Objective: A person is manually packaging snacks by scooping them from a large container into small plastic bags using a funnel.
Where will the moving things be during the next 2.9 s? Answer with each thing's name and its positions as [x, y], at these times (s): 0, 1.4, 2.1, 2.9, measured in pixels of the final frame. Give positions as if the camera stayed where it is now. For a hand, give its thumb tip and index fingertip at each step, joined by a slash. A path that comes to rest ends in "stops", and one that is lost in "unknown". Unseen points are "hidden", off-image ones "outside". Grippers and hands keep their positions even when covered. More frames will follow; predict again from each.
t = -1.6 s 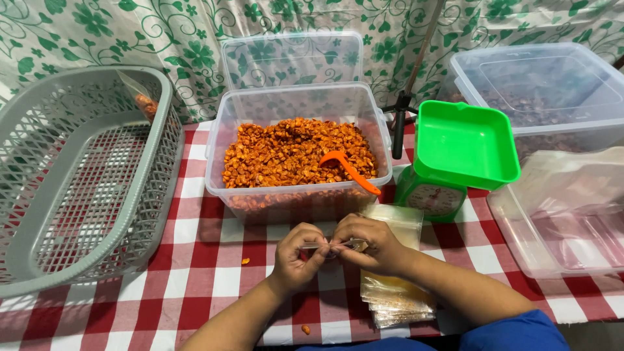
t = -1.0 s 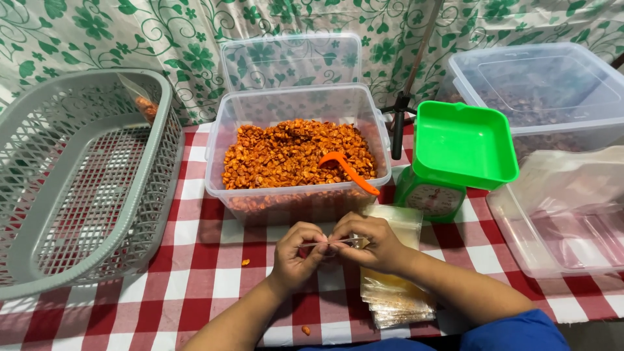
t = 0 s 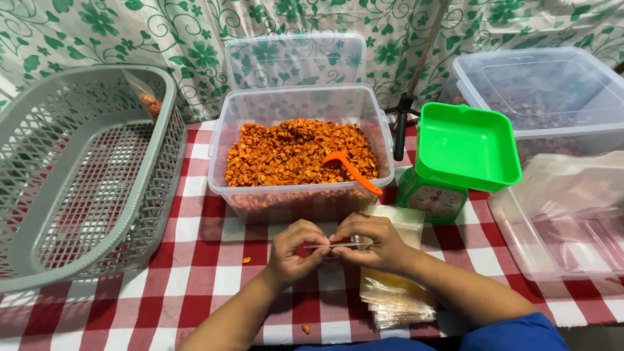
small clear plastic bag of snacks: [331, 252] [331, 251] [328, 251] [304, 259]
left hand: [330, 249]/[326, 245] [317, 249]/[314, 246] [307, 249]/[299, 248] [266, 224]/[302, 231]
right hand: [333, 250]/[333, 242] [344, 243]/[349, 243] [360, 243]/[365, 241] [315, 239]/[317, 240]

